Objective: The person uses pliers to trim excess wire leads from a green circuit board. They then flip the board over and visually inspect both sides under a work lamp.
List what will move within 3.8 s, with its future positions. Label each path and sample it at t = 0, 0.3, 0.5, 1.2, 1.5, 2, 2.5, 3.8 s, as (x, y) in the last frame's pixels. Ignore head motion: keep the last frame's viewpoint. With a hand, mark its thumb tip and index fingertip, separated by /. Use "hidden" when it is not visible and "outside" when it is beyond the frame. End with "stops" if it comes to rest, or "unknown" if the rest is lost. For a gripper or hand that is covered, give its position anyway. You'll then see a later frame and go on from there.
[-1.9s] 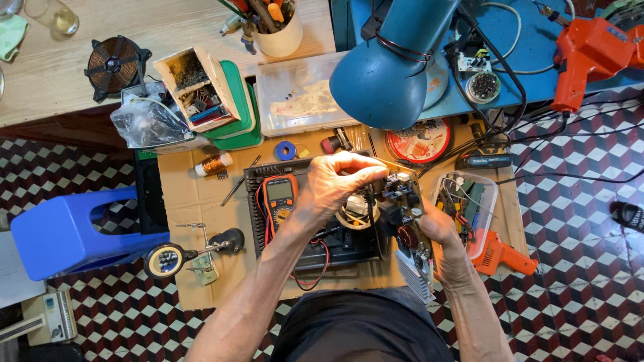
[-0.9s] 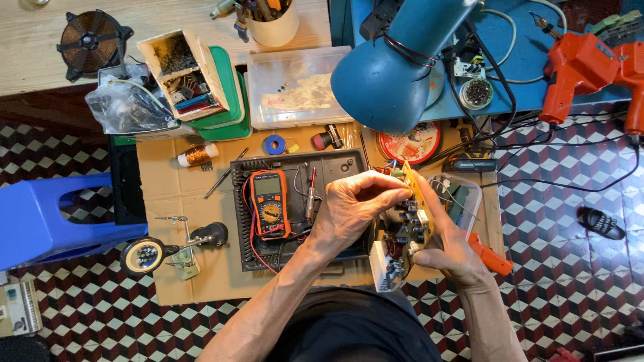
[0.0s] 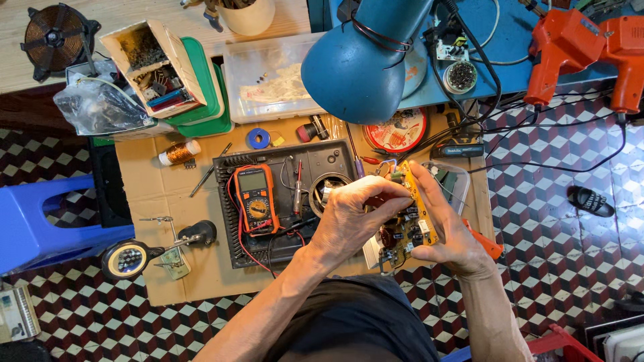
green and yellow circuit board with heatsink: (406, 215) (406, 215) (408, 216) (398, 208) (395, 200) (400, 197) stops
left hand: (404, 205)/(405, 194) (405, 207)/(407, 196) (407, 209)/(409, 198) (383, 163)/(387, 153) (372, 149)/(378, 139) (371, 144)/(373, 136) (375, 149)/(376, 139) (380, 155)/(380, 151)
right hand: (407, 255)/(413, 166) (408, 258)/(414, 166) (413, 258)/(417, 166) (423, 191)/(390, 161) (426, 164)/(385, 156) (439, 153)/(403, 155) (433, 162)/(403, 160) (435, 177)/(406, 158)

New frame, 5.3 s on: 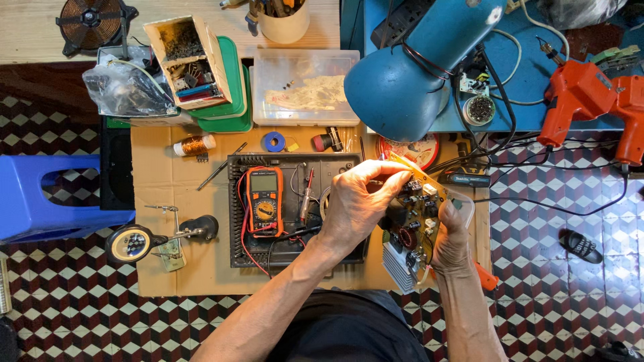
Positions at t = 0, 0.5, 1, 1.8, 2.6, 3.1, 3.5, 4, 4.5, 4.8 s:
green and yellow circuit board with heatsink: (413, 219) (413, 221) (412, 220) (407, 221) (401, 215) (400, 211) (399, 211) (399, 212) (389, 201) (385, 199)
left hand: (406, 176)/(407, 167) (403, 177)/(405, 169) (405, 177)/(406, 167) (399, 179)/(401, 175) (390, 180)/(392, 166) (391, 184)/(393, 166) (388, 185)/(394, 167) (389, 186)/(394, 167) (360, 179)/(381, 171) (369, 184)/(379, 171)
right hand: (444, 206)/(412, 182) (446, 204)/(413, 181) (444, 208)/(408, 181) (433, 213)/(401, 180) (422, 202)/(401, 162) (422, 197)/(398, 166) (421, 199)/(398, 169) (420, 201)/(398, 169) (362, 204)/(402, 159) (361, 204)/(399, 161)

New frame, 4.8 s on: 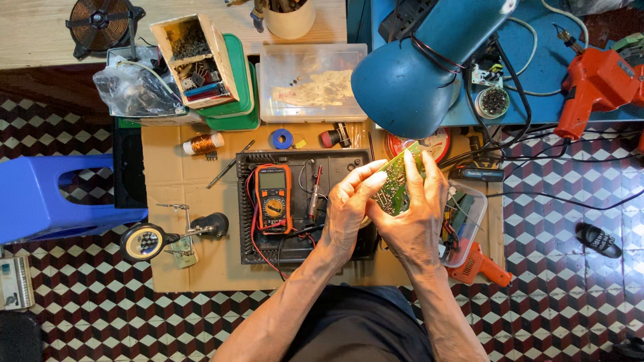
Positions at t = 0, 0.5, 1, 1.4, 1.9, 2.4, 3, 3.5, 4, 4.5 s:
green and yellow circuit board with heatsink: (394, 193) (386, 184) (384, 183) (377, 188) (380, 193) (379, 193) (378, 194) (378, 191) (368, 188) (370, 194)
left hand: (378, 178)/(388, 165) (375, 170)/(379, 157) (379, 171)/(379, 154) (373, 165)/(377, 150) (383, 171)/(386, 156) (384, 171)/(386, 156) (384, 172)/(387, 156) (382, 165)/(387, 151) (367, 156)/(377, 148) (375, 170)/(379, 156)
right hand: (370, 199)/(409, 155) (364, 185)/(397, 147) (365, 183)/(400, 146) (364, 187)/(404, 149) (395, 170)/(400, 149) (394, 163)/(399, 149) (395, 163)/(399, 150) (393, 161)/(398, 147) (387, 159)/(387, 147) (392, 168)/(394, 156)

